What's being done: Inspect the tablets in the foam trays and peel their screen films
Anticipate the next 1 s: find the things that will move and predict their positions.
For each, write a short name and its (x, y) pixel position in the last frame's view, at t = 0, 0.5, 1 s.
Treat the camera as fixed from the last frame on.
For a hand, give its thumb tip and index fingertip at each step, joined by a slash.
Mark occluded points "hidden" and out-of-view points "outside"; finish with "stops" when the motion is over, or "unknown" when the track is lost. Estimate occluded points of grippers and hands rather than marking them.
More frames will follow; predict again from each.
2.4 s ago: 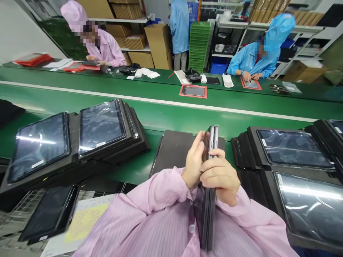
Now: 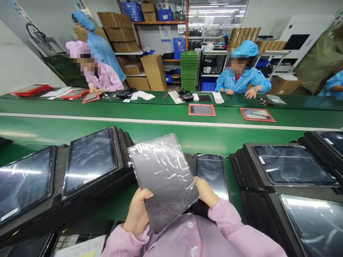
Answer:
grey tablet: (163, 180) (194, 174) (206, 173)
clear plastic back film: (163, 180) (193, 172) (155, 179)
left hand: (155, 196)/(155, 187) (182, 189)/(181, 184) (185, 191)/(184, 184)

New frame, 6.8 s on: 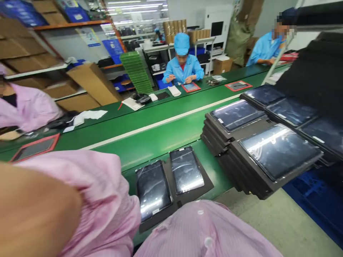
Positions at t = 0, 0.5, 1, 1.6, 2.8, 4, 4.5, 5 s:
clear screen film with label: (153, 189) (153, 189) (154, 188) (154, 188) (150, 212) (152, 170) stops

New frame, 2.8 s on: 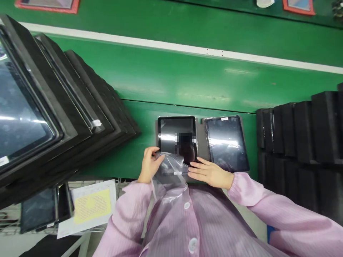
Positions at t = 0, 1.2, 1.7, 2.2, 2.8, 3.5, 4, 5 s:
clear screen film with label: (170, 175) (221, 151) stops
clear screen film with label: (226, 144) (226, 144) (226, 144) (226, 144) (226, 144) (238, 206) (236, 188) (209, 152)
right hand: (200, 170)/(188, 173) (230, 145)/(231, 140) (218, 149)/(222, 147) (233, 133)/(231, 125) (228, 128)/(223, 130) outside (262, 184)/(252, 188) (229, 147)/(225, 138)

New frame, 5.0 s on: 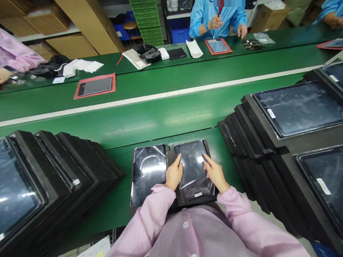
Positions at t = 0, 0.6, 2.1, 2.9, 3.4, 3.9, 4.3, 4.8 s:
grey tablet: (193, 170) (193, 170) (193, 170) (193, 178) (156, 177) (156, 179) (146, 195) (163, 195)
grey tablet: (148, 173) (148, 173) (148, 173) (148, 173) (132, 209) (142, 203) (108, 230) hidden
clear screen film with label: (193, 171) (193, 171) (195, 168) (197, 172) (164, 169) (163, 172) (155, 182) (161, 176)
left hand: (180, 163)/(179, 154) (180, 163)/(179, 154) (183, 189)/(178, 169) (177, 192)/(173, 172) (144, 191)/(149, 185) (150, 193)/(153, 186) (141, 178)/(145, 173) (164, 200)/(161, 180)
right hand: (205, 162)/(202, 154) (205, 161)/(203, 155) (216, 188)/(214, 169) (205, 172)/(207, 173) (170, 170)/(171, 168) (166, 163)/(172, 163) (171, 184)/(173, 175) (193, 176)/(191, 165)

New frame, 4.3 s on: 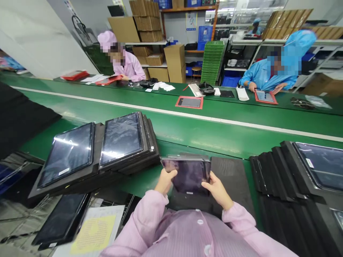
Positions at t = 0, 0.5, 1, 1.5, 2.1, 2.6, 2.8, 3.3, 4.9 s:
grey tablet: (186, 176) (211, 174) (211, 172) (203, 169) (205, 180) (202, 179) (201, 179) (201, 179) (205, 172)
grey tablet: (187, 170) (210, 171) (211, 169) (203, 164) (209, 181) (205, 180) (205, 181) (204, 181) (209, 174)
clear screen film with label: (186, 176) (192, 174) (197, 172) (203, 170) hidden hidden hidden hidden hidden
left hand: (178, 168)/(179, 167) (203, 182)/(199, 172) (204, 181)/(201, 170) (190, 157)/(192, 162) (201, 152)/(201, 146) (199, 151)/(199, 146) (199, 151)/(198, 147) (199, 154)/(198, 146) (201, 138)/(207, 138)
right hand: (201, 181)/(202, 177) (227, 177)/(224, 172) (228, 174)/(223, 168) (214, 177)/(214, 174) (205, 152)/(203, 150) (201, 151)/(199, 148) (200, 152)/(199, 148) (200, 155)/(198, 148) (207, 141)/(204, 138)

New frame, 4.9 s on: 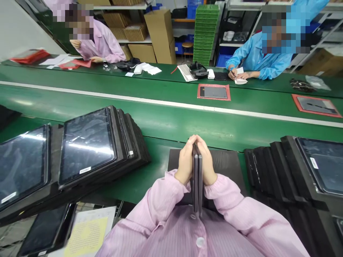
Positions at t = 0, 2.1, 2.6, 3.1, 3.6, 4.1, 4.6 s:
grey tablet: (196, 180) outside (167, 253) (134, 247) (195, 188) hidden hidden
grey tablet: (200, 180) outside outside (140, 251) (197, 195) (172, 185) hidden
left hand: (191, 139)/(198, 136) outside/(231, 246) (174, 163)/(189, 170) unknown

